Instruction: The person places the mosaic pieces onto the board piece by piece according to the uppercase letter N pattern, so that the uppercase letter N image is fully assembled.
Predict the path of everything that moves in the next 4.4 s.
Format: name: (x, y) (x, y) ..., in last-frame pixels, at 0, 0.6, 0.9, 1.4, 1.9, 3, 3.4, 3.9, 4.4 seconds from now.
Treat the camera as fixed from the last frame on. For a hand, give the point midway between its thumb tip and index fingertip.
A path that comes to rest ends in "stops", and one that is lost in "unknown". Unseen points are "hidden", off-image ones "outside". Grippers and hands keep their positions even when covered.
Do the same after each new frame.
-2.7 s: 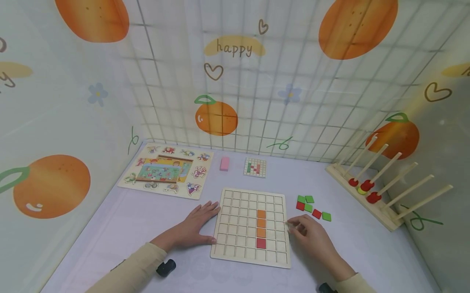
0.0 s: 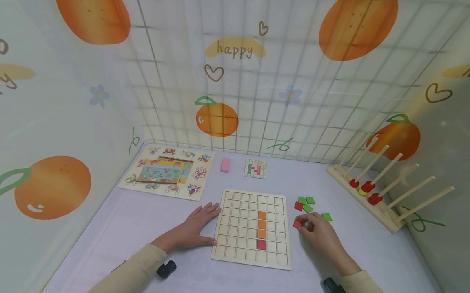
red square mosaic tile: (297, 224) (296, 225) (294, 225) (287, 223) (271, 224) (251, 233) stops
right hand: (297, 224) (295, 226) (294, 224) (285, 222) (270, 224) (251, 234) (250, 234) (251, 232) (264, 226)

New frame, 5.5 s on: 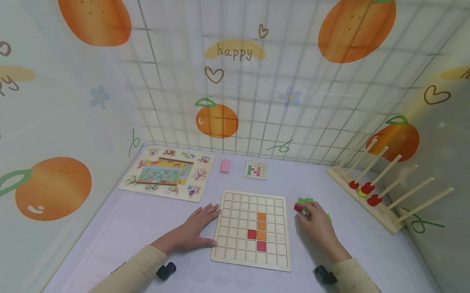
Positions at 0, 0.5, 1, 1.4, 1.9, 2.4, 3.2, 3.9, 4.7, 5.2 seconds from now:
red square mosaic tile: (298, 208) (297, 209) (296, 216) (296, 216) (294, 216) (287, 215) (265, 220) (247, 222) (243, 223) (242, 224)
right hand: (296, 209) (295, 209) (293, 213) (293, 216) (293, 215) (286, 214) (264, 219) (246, 222) (241, 223) (241, 224)

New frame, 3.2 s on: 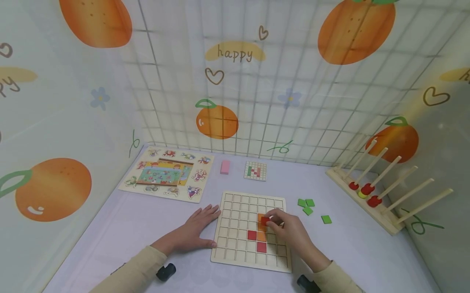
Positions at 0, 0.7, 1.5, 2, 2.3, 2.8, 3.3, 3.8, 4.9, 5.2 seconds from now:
red square mosaic tile: (265, 221) (247, 224) (243, 224) stops
green square mosaic tile: (307, 211) (307, 211) (307, 211) (307, 211) (307, 211) (307, 211) (307, 211) hidden (299, 215) (297, 217)
right hand: (264, 220) (246, 223) (241, 224) (241, 225) (241, 225) (245, 223) (262, 221) (288, 216) (296, 214) (294, 216)

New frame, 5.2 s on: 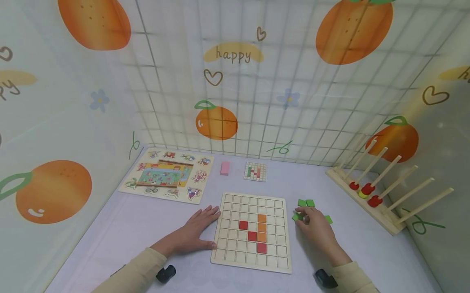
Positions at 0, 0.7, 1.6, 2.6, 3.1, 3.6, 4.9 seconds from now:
green square mosaic tile: (297, 217) (296, 218) (281, 217) (249, 218) (239, 215) (234, 216) (235, 216)
right hand: (294, 216) (294, 218) (281, 215) (248, 217) (238, 213) (233, 214) (237, 214)

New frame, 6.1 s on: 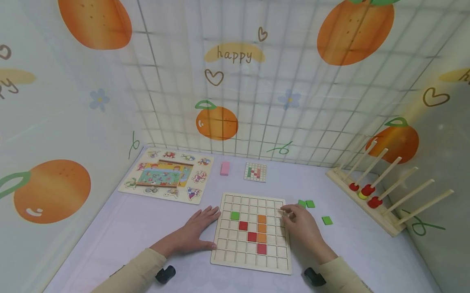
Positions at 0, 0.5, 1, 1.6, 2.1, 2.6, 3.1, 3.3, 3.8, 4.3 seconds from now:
green square mosaic tile: (302, 203) (302, 205) (299, 208) (295, 215) (294, 215) (293, 215) (283, 215) (277, 217) (260, 222) (244, 225)
right hand: (280, 213) (298, 206) (296, 207) (294, 215) (293, 216) (293, 214) (282, 214) (276, 217) (259, 222) (243, 224)

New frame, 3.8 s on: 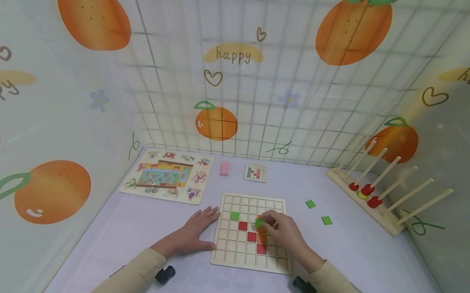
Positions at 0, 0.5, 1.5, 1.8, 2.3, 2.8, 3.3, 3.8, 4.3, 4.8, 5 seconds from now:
green square mosaic tile: (259, 222) (244, 225) (232, 225) stops
right hand: (259, 222) (243, 224) (232, 224) (232, 224) (232, 225) (233, 224) (246, 224) (265, 224) (293, 220) (313, 218) (321, 218)

